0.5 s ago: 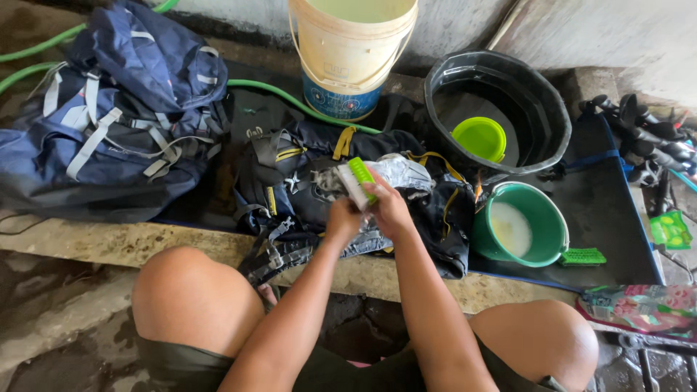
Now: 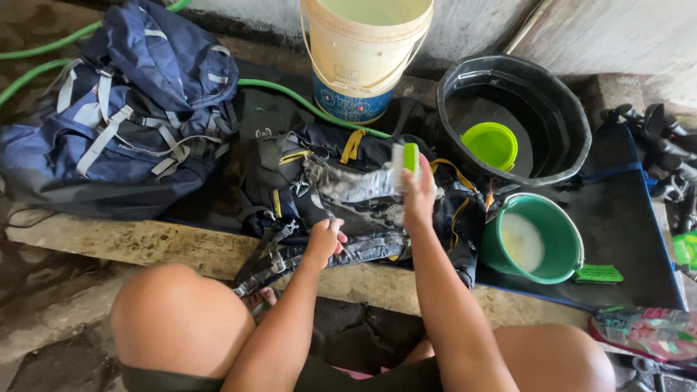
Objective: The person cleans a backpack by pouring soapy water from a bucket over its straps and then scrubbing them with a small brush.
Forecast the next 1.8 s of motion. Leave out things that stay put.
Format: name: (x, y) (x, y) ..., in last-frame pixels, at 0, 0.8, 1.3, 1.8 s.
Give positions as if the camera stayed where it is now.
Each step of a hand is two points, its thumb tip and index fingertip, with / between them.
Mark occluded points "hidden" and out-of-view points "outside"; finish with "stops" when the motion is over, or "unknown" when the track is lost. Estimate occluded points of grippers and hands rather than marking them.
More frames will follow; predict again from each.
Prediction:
small green scrub brush with white bristles: (406, 164) (290, 217) (286, 236) (292, 237)
left hand: (337, 220)/(342, 224) (292, 246)/(296, 248) (289, 251)/(295, 243) (289, 251)/(297, 242)
right hand: (400, 170)/(419, 154) (305, 238)/(296, 225) (279, 240)/(281, 221) (290, 245)/(289, 224)

